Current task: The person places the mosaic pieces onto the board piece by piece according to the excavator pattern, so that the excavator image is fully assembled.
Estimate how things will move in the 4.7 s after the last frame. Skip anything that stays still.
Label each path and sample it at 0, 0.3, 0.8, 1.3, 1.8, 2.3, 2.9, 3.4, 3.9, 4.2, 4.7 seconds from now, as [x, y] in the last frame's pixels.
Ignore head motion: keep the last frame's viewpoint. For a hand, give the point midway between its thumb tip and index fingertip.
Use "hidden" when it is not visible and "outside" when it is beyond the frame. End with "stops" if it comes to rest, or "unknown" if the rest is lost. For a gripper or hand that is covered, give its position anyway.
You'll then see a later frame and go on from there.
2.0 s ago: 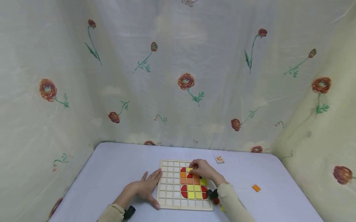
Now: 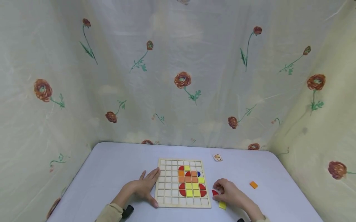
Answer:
red quarter-circle tile: [215, 192] [215, 190] [197, 169] [193, 168] stops
yellow square tile: [223, 186] [223, 186] [223, 186] [223, 186] [223, 186] [223, 186] [223, 186] [222, 185] [219, 183] [203, 176] [177, 172]
right hand: [214, 188] [213, 186] [198, 167] [194, 164] [200, 163] [225, 175] [225, 179] [222, 182] [219, 180] [204, 173] [179, 169]

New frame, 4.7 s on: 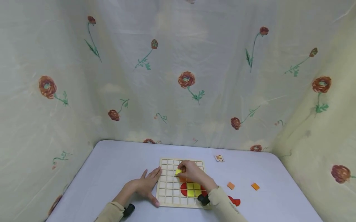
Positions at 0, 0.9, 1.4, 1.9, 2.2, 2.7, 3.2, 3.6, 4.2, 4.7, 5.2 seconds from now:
salmon square tile: [231, 186] [231, 186] [231, 185] [231, 185] [229, 184] [198, 176] [173, 173] stops
right hand: [181, 169] [183, 168] [213, 180] [232, 181] [229, 180] [200, 172] [176, 169] [174, 169] [183, 170] [226, 188] [238, 196]

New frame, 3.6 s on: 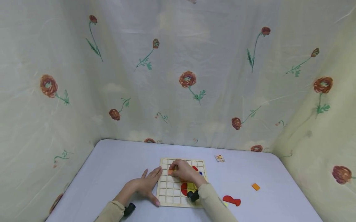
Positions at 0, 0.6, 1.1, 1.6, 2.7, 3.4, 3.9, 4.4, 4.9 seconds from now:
red quarter-circle tile: [238, 202] [238, 202] [238, 202] [237, 201] [237, 195] [213, 183] [173, 172] [164, 172] [164, 172]
right hand: [174, 168] [184, 170] [226, 188] [238, 197] [237, 189] [214, 179] [177, 170] [169, 168] [169, 168]

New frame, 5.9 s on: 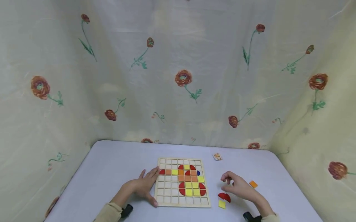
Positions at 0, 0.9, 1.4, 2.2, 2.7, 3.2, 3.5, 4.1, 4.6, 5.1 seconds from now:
orange square tile: [253, 184] [253, 184] [218, 181] [163, 179] stops
yellow square tile: [222, 204] [222, 204] [222, 204] [222, 204] [222, 204] [222, 204] [222, 204] [222, 204] [201, 196] [165, 188]
right hand: [221, 179] [253, 181] [220, 178] [168, 175] [166, 174] [179, 176] [201, 187] [223, 199] [203, 192] [169, 184]

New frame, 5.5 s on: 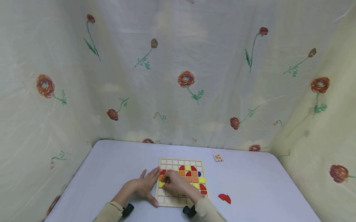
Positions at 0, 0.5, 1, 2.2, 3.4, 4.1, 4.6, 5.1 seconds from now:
red quarter-circle tile: [222, 196] [222, 196] hidden [219, 196] [169, 192] [161, 190] stops
right hand: [167, 180] [173, 179] [211, 188] [218, 187] [171, 188] [164, 187] [164, 186] [180, 188]

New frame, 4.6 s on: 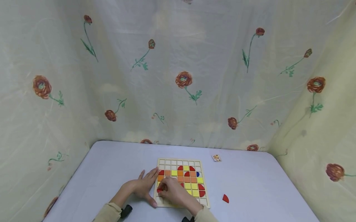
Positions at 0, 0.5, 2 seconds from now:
right hand: [163, 187] [178, 189] [224, 195]

